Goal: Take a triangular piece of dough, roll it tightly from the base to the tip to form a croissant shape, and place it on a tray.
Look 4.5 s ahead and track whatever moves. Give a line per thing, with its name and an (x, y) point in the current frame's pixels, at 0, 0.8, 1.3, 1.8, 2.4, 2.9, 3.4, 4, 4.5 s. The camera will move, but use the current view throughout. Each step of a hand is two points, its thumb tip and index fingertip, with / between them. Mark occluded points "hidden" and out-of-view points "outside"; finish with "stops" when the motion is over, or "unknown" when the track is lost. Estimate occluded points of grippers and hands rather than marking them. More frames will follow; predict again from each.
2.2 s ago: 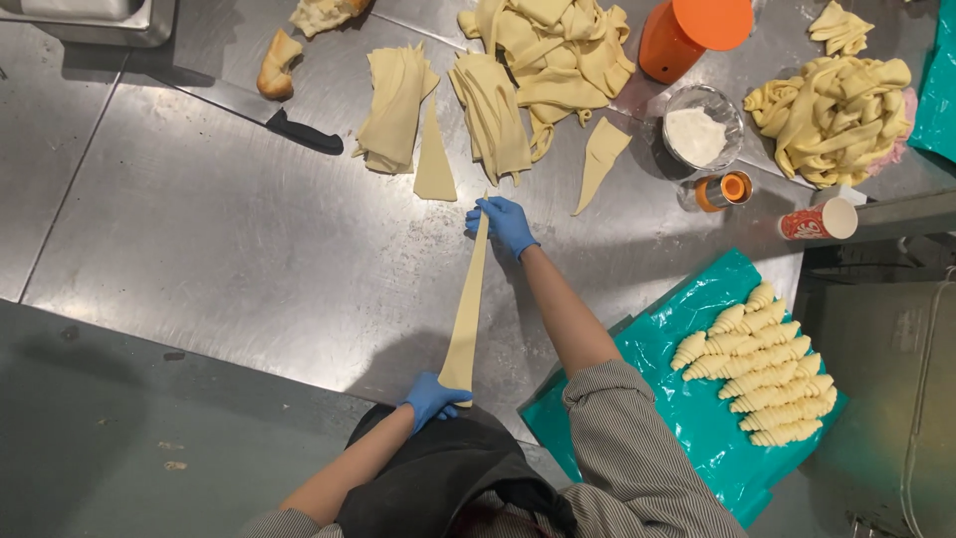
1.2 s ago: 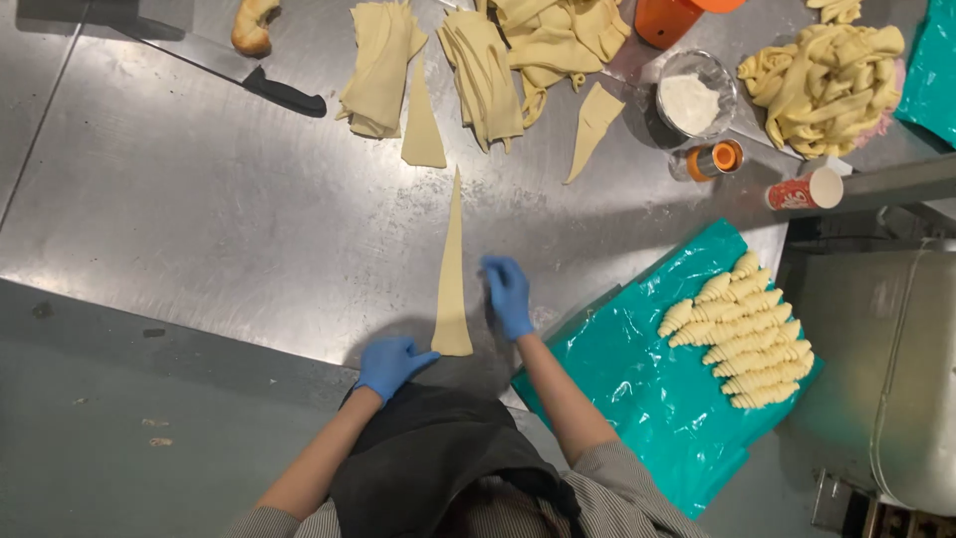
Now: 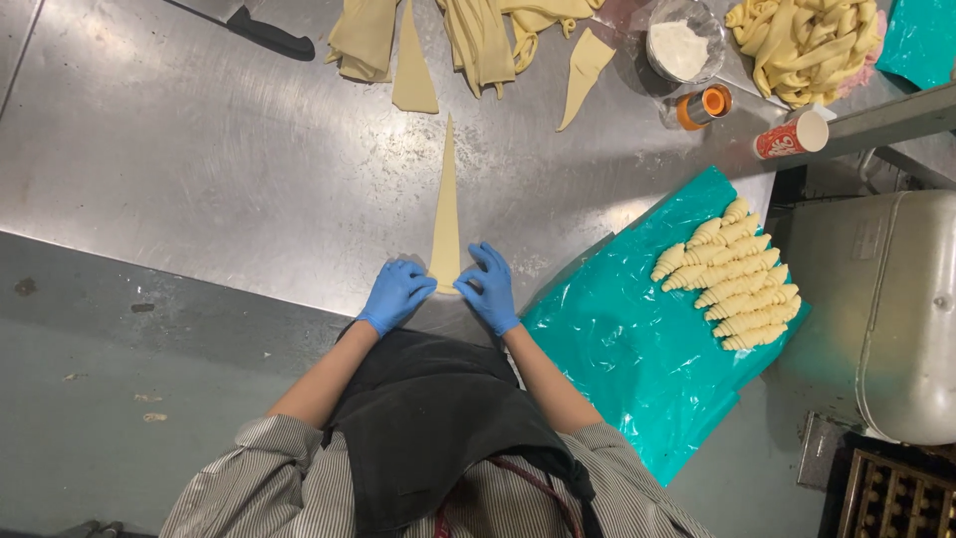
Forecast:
dough triangle for a croissant: (445, 239) (450, 236) (450, 236) (446, 230) (445, 225) (444, 230) (441, 255) (391, 261) (385, 264)
left hand: (432, 291)/(430, 287) (445, 287)/(438, 282) (442, 291)/(442, 285) (437, 286)/(443, 276) (441, 284)/(451, 267) (444, 263)/(452, 250) (432, 255)/(441, 238) (385, 272)/(394, 241) (395, 285)/(398, 252)
right hand: (455, 287)/(461, 280) (451, 278)/(463, 276) (453, 272)/(465, 270) (455, 265)/(463, 259) (453, 259)/(458, 254) (477, 247)/(469, 233) (452, 248)/(451, 240) (410, 267)/(417, 263) (403, 272)/(411, 265)

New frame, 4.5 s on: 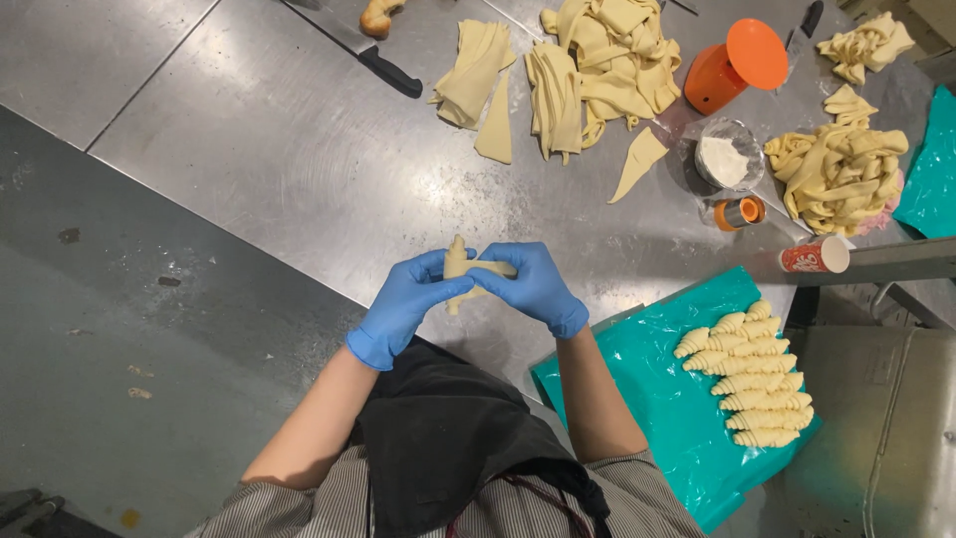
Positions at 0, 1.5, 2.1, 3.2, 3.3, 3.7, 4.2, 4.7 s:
dough triangle for a croissant: (459, 271) (466, 285) (466, 284) (424, 286) (417, 283) stops
left hand: (465, 289)/(469, 264) (461, 293)/(466, 271) (467, 290)/(472, 267) (444, 281)/(451, 256) (436, 281)/(442, 258) (441, 285)/(444, 262) (435, 281)/(441, 255) (424, 280)/(429, 251)
right hand: (475, 279)/(480, 277) (479, 297)/(484, 295) (491, 287)/(495, 286) (471, 281)/(473, 280) (480, 279)/(483, 280) (480, 280)/(479, 279) (468, 268)/(458, 271) (469, 259)/(459, 256)

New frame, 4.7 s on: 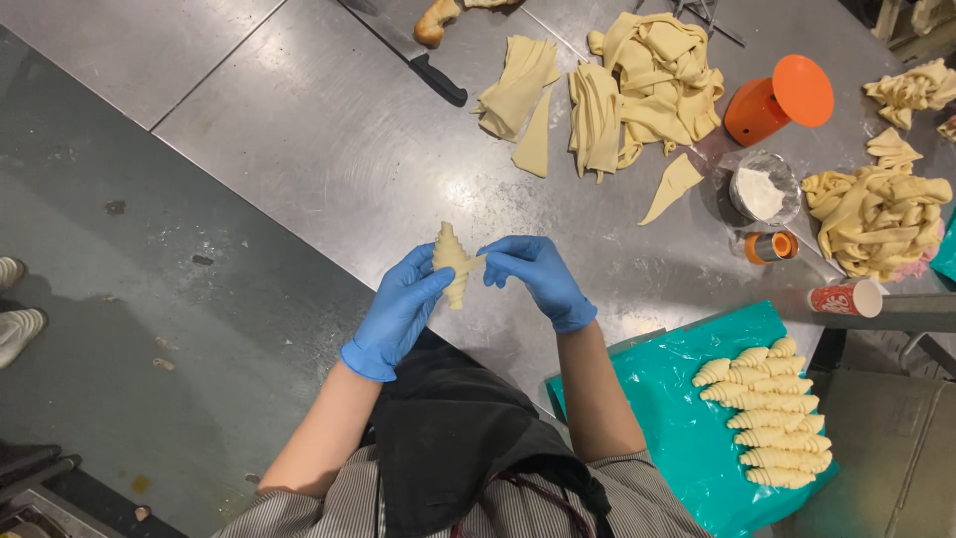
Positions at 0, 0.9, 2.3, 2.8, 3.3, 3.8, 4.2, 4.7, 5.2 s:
dough triangle for a croissant: (451, 265) (476, 302) (734, 434) (757, 423) stops
dough triangle for a croissant: hidden hidden hidden hidden (602, 127) (615, 129) (576, 289) (535, 342) (546, 333)
left hand: (448, 275)/(453, 247) (455, 282)/(487, 282) (516, 314)/(508, 314) (505, 317)/(499, 318) (508, 315)/(501, 312) (513, 308)/(506, 304) (569, 327)/(556, 272) (541, 349)/(542, 337) (541, 341)/(552, 340)
right hand: (492, 258)/(483, 255) (475, 320)/(463, 267) (728, 439)/(737, 445) (638, 233)/(655, 223) (611, 111)/(627, 112) (631, 149)/(633, 154) (614, 260)/(612, 264) (577, 312)/(524, 333) (557, 324)/(531, 304)

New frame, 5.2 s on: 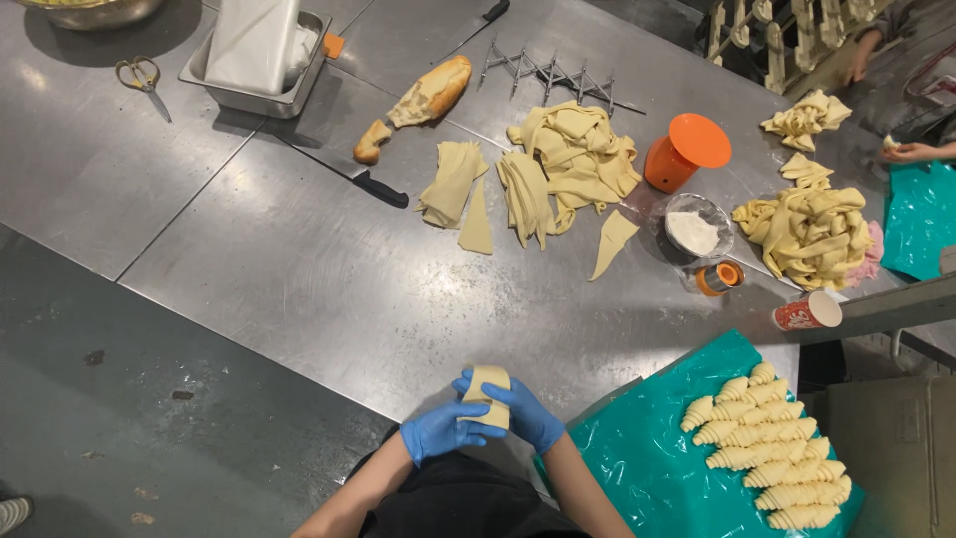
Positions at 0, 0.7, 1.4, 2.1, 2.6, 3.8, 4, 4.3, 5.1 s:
dough triangle for a croissant: (487, 395) (473, 349) (480, 354) (480, 356) (474, 364) (485, 351) (483, 351) (482, 352) (485, 344)
left hand: (481, 404)/(496, 401) (481, 399)/(478, 406) (480, 428)/(477, 436) (482, 433)/(478, 443) (482, 426)/(479, 441) (474, 405)/(469, 400) (462, 406)/(459, 399) (467, 398)/(463, 395) (476, 380)/(469, 378)
right hand: (488, 385)/(467, 369) (470, 299)/(461, 297) (489, 255)/(480, 257) (490, 245)/(486, 255) (507, 252)/(513, 240) (479, 409)/(485, 402) (485, 412)/(492, 405) (483, 403)/(493, 401) (484, 382)/(499, 379)

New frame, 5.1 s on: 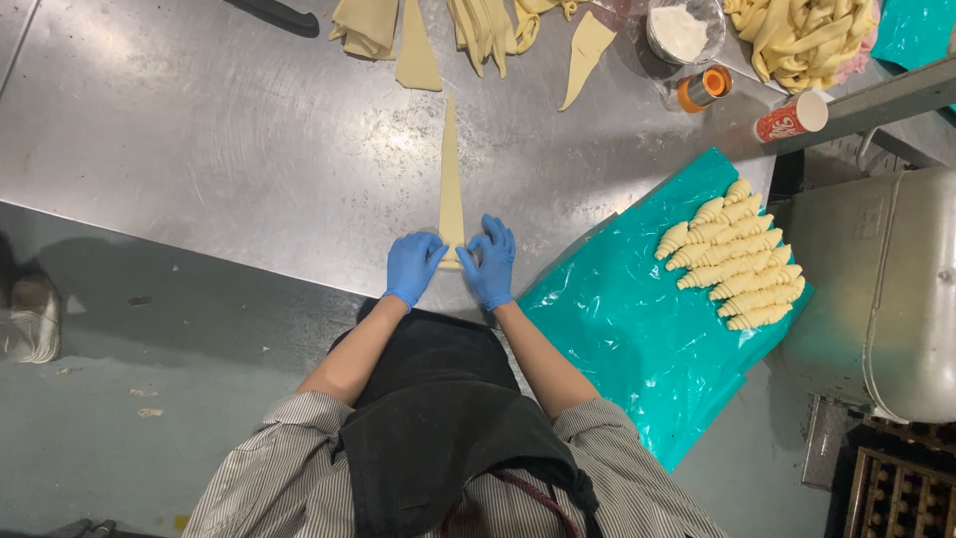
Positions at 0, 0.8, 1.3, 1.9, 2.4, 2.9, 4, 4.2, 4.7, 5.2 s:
dough triangle for a croissant: (451, 212) (456, 206) (455, 207) (457, 193) (471, 207) (451, 252) (455, 261) (443, 275) (438, 262) (426, 271)
left hand: (447, 253)/(439, 252) (448, 242)/(447, 230) (450, 242)/(450, 223) (460, 239)/(458, 225) (469, 215)/(472, 209) (461, 260)/(460, 238) (462, 277)/(465, 251) (447, 272)/(451, 249) (452, 276)/(454, 246) (441, 277)/(446, 252)
right hand: (456, 253)/(471, 248) (456, 245)/(469, 240) (458, 233)/(472, 233) (479, 199)/(480, 201) (490, 205)/(475, 192) (487, 262)/(491, 264) (475, 279)/(480, 274) (487, 276)/(495, 273) (466, 276)/(472, 272) (485, 267)/(488, 266)

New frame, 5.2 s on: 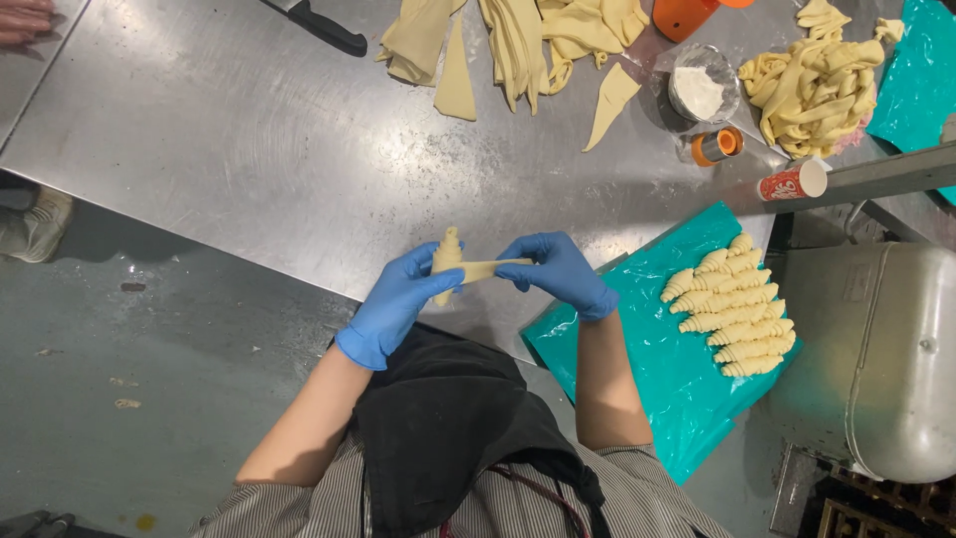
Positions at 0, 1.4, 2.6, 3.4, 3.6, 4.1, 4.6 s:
dough triangle for a croissant: (450, 265) (473, 256) (610, 274) (736, 328) (734, 336) hidden hidden
left hand: (458, 276)/(463, 254) (461, 263)/(468, 242) (493, 243)/(504, 266) (453, 256)/(440, 265) (449, 258)/(434, 269) (444, 251)/(434, 256) (445, 250)/(434, 258)
right hand: (499, 271)/(501, 272) (503, 260)/(497, 259) (590, 286)/(590, 268) (721, 316)/(735, 326) (630, 202)/(640, 198) outside outside

